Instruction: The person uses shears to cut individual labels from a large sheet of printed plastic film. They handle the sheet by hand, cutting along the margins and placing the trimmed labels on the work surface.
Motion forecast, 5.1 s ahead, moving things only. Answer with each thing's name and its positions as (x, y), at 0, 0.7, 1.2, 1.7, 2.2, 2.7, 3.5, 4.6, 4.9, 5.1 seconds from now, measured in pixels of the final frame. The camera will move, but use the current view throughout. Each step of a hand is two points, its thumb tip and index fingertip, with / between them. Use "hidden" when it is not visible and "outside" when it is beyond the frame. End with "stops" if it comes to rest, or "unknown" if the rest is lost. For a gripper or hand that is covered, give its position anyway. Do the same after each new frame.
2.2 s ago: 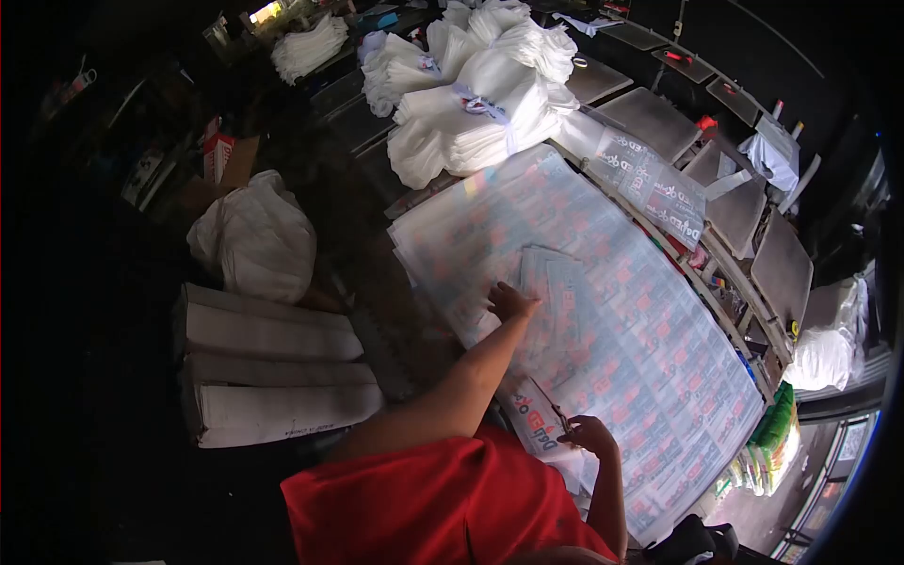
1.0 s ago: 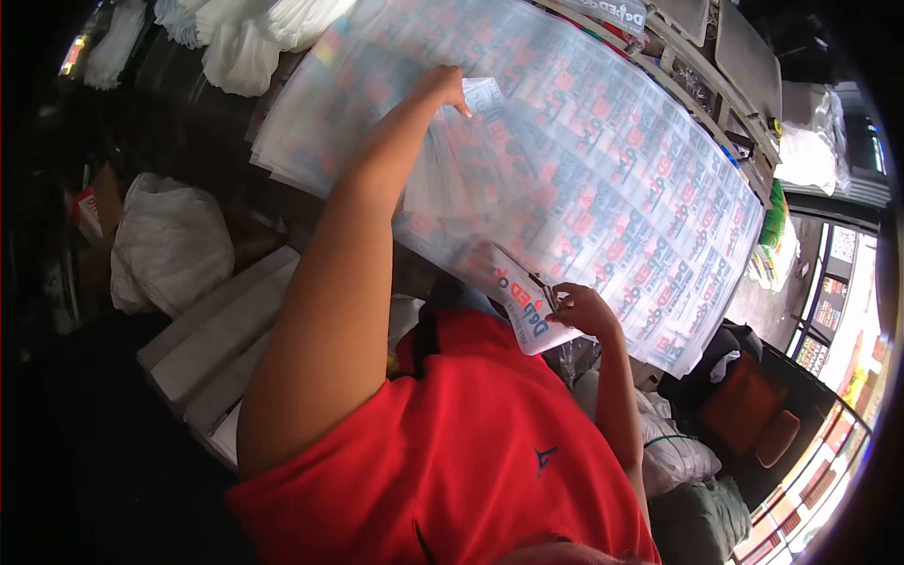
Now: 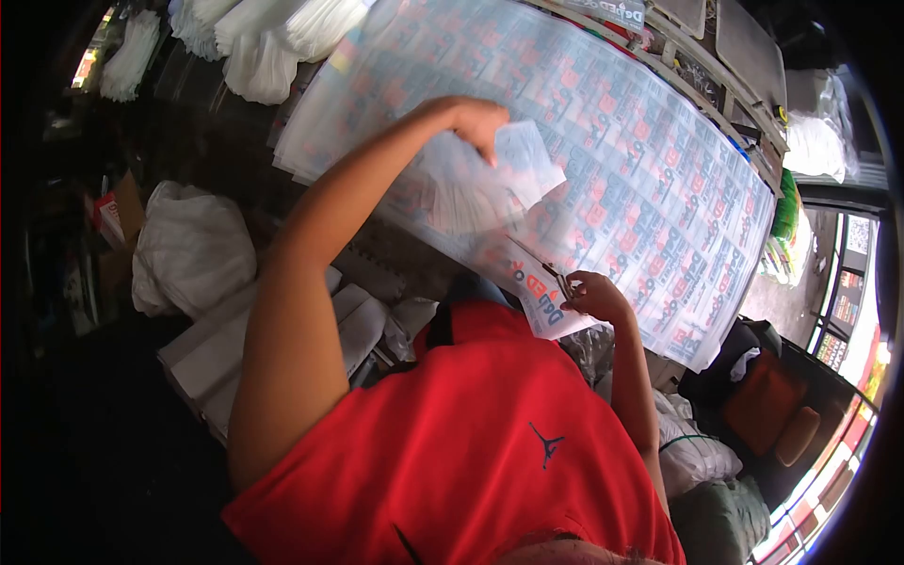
stack of cut plastic labels: (487, 177) (470, 158) (475, 162) (763, 255) (766, 378) (703, 254) (743, 276) stops
printed plastic label: hidden hidden hidden hidden hidden (675, 314) (692, 320) (760, 337) (809, 299) (769, 282)
left hand: (490, 164)/(488, 140) (467, 110)/(472, 93) (474, 118)/(482, 98) (773, 227)/(781, 231) (789, 342)/(792, 343) (739, 241)/(745, 235) (709, 326)/(697, 317) (783, 320)/(780, 319) (814, 315)/(818, 311) (747, 303)/(751, 295)
right hand: (565, 305)/(569, 279) (566, 306)/(571, 281) (567, 310)/(570, 283) (570, 307)/(575, 299) (571, 306)/(569, 299) (569, 302)/(563, 293) (570, 275)/(577, 262) (575, 304)/(569, 293) (561, 302)/(556, 293) (557, 297)/(553, 277)

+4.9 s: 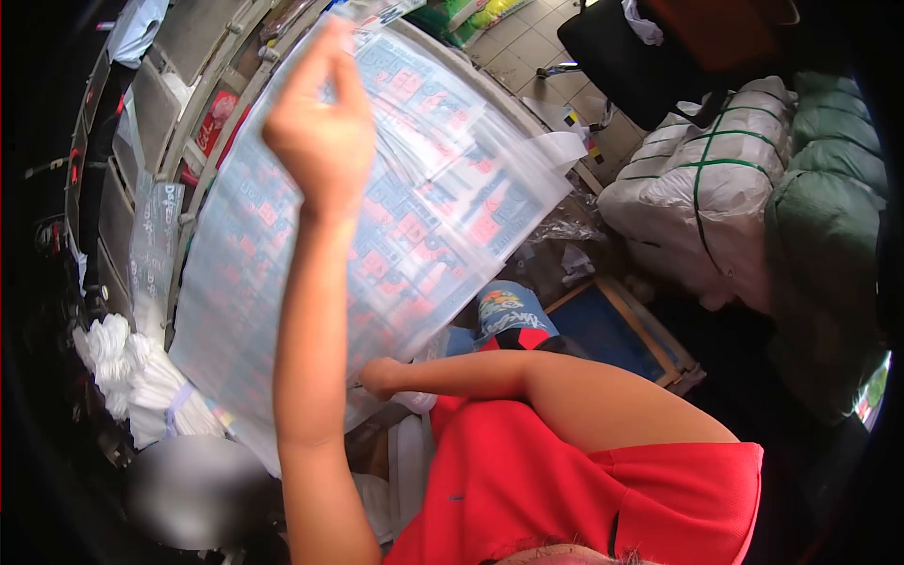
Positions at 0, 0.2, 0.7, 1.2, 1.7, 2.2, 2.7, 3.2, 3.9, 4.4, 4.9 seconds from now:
metal shears: hidden hidden hidden (358, 406) (326, 410) (318, 423) (309, 430) (303, 441) (305, 450) (295, 448) (284, 462)
printed plastic label: (364, 17) (403, 67) hidden hidden hidden hidden hidden hidden hidden hidden hidden
long strip of printed plastic film: (354, 410) (354, 410) (354, 410) (355, 417) (329, 445) (322, 452) (325, 456) (325, 463) (323, 474) (320, 473) (316, 462)
left hand: (348, 41)/(341, 21) (434, 123)/(425, 108) (331, 423)/(336, 416) (365, 428)/(367, 419) (355, 441)/(352, 436) (355, 445)/(354, 444) (361, 445)/(359, 447) (364, 454)/(361, 456) (359, 464)/(358, 463) (367, 482)/(363, 477) (369, 500)/(366, 490)
right hand: (383, 387)/(377, 384) (381, 385)/(365, 380) (372, 393)/(368, 380) (365, 417)/(368, 402) (325, 401)/(338, 400) (317, 424)/(323, 414) (308, 431)/(312, 423) (294, 437)/(301, 433) (300, 448)/(306, 442) (293, 447)/(297, 443) (279, 463)/(284, 456)

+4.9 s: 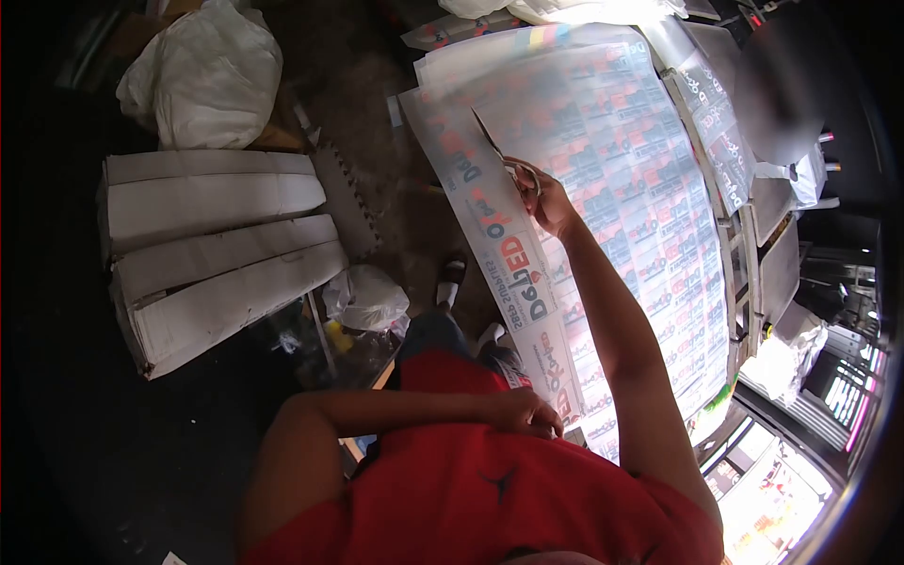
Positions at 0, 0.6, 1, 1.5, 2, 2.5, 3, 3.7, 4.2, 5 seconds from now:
metal shears: (501, 157) (478, 102) (565, 110) (714, 438) (647, 483) (661, 469) (696, 476) (689, 495) (697, 387) (602, 433)
long strip of printed plastic film: (508, 251) (498, 216) (501, 250) (863, 213) (747, 377) (670, 445) (667, 469) (629, 466) (637, 364) (601, 242)
left hand: (549, 434)/(558, 429) (544, 431)/(556, 432) (574, 391)/(584, 384) unknown
right hand: (520, 164)/(505, 158) (493, 105)/(478, 103) (579, 127)/(568, 105) (697, 460)/(713, 438) (633, 495)/(643, 480) (648, 473)/(651, 461) (658, 497)/(680, 475) (646, 539)/(667, 497) (680, 416)/(691, 399) (602, 447)/(590, 436)

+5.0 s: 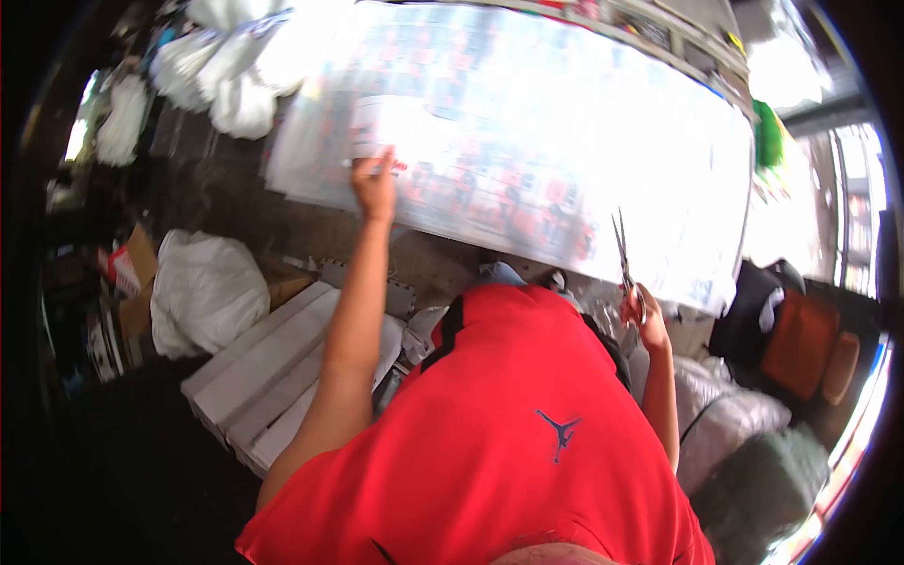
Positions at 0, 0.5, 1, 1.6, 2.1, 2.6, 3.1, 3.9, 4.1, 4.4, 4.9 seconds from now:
metal shears: (626, 274) (553, 238) (505, 242) (573, 265) (600, 273) (588, 273) (473, 230) (451, 222) (447, 223) (427, 215) (354, 204)
long strip of printed plastic film: (417, 148) (442, 154) (498, 159) (498, 165) (500, 161) (486, 158) (417, 205) (401, 176) (394, 173) (378, 171) (323, 172)
left hand: (391, 151)/(387, 144) (496, 176)/(490, 174) (436, 155)/(439, 159) (524, 203)/(495, 176) (526, 176)/(513, 168) (502, 175)/(514, 149) (395, 223)/(403, 208) (382, 219)/(392, 200) (376, 219)/(385, 199) (362, 219)/(371, 199) (305, 229)/(310, 210)
right hand: (633, 287)/(622, 286) (567, 265)/(556, 253) (515, 264)/(513, 262) (569, 288)/(570, 277) (601, 287)/(595, 280) (612, 289)/(591, 288) (496, 239)/(478, 245) (477, 237)/(468, 238) (473, 246)/(466, 241) (450, 238)/(441, 229) (376, 220)/(370, 214)

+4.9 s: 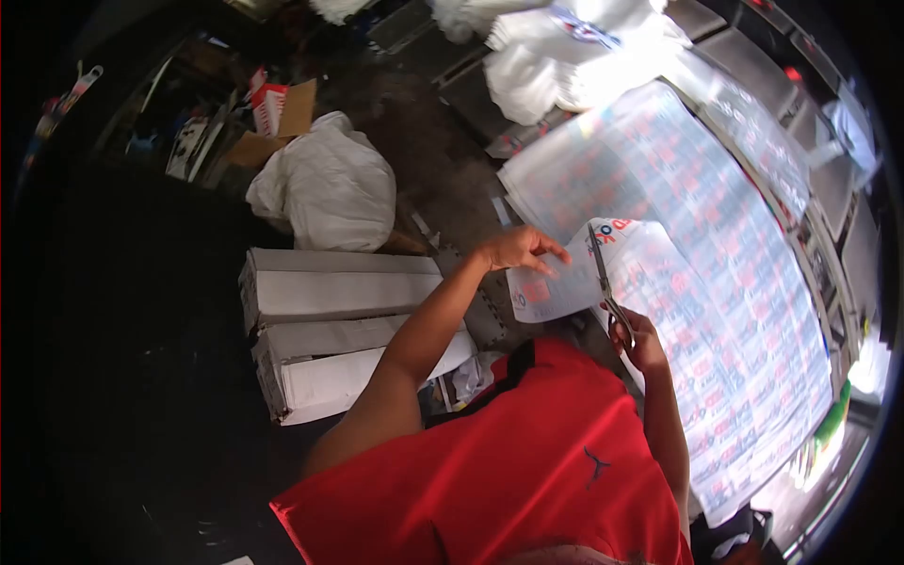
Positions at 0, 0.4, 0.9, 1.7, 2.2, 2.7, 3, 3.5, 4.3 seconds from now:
metal shears: (606, 290) (661, 315) (698, 395) (631, 305) (622, 287) (627, 278) (632, 274) (632, 268) (686, 274)
long strip of printed plastic film: (610, 247) (652, 226) (652, 226) (621, 233) (636, 247) (658, 232) (667, 239) (667, 253) (705, 328)
printed plastic label: hidden (581, 288) (665, 304) hidden hidden hidden hidden hidden hidden
left hand: (554, 274)/(569, 261) (600, 282)/(622, 275) (683, 351)/(688, 349) (601, 188)/(578, 179) (614, 251)/(610, 250) (637, 233)/(633, 246) (651, 229)/(646, 238) (649, 238)/(645, 240) (650, 280)/(645, 282)
right hand: (620, 323)/(606, 305) (667, 347)/(656, 329) (688, 419)/(688, 401) (644, 323)/(615, 324) (632, 300)/(606, 302) (629, 291)/(609, 296) (628, 290)/(611, 295) (616, 288)/(615, 282) (675, 296)/(674, 288)

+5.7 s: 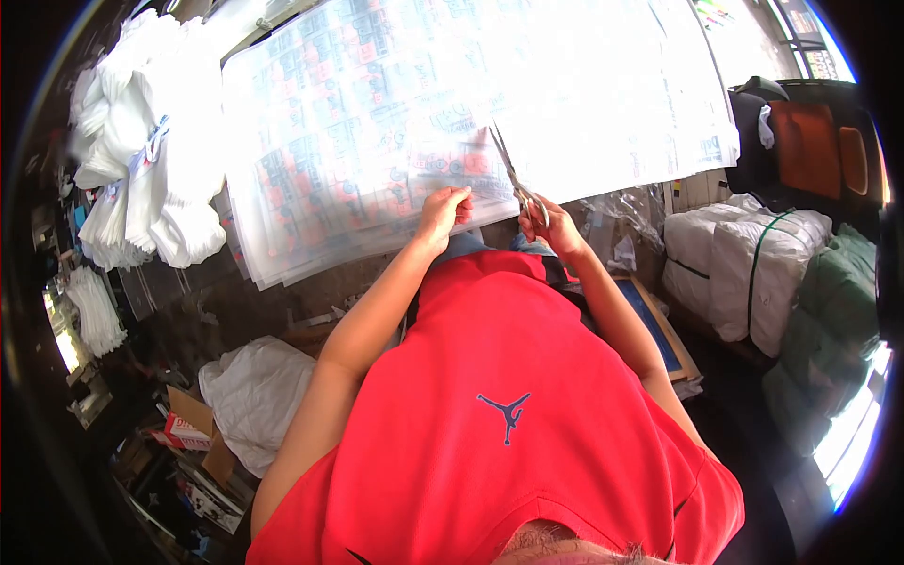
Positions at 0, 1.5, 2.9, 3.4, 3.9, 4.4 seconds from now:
metal shears: (516, 181) (482, 137) (627, 118) (671, 137) (673, 162) (656, 151)
long strip of printed plastic film: (473, 153) (458, 98) hidden hidden hidden hidden
left hand: (466, 185)/(470, 195) (454, 103)/(455, 111) (515, 182)/(516, 192) (471, 97)/(448, 110) (462, 83)/(426, 89) (439, 160)/(425, 150)
right hand: (532, 197)/(520, 204) (492, 165)/(484, 163) (634, 143)/(621, 129) (669, 164)/(665, 149) (667, 188)/(666, 176) (651, 179)/(653, 164)

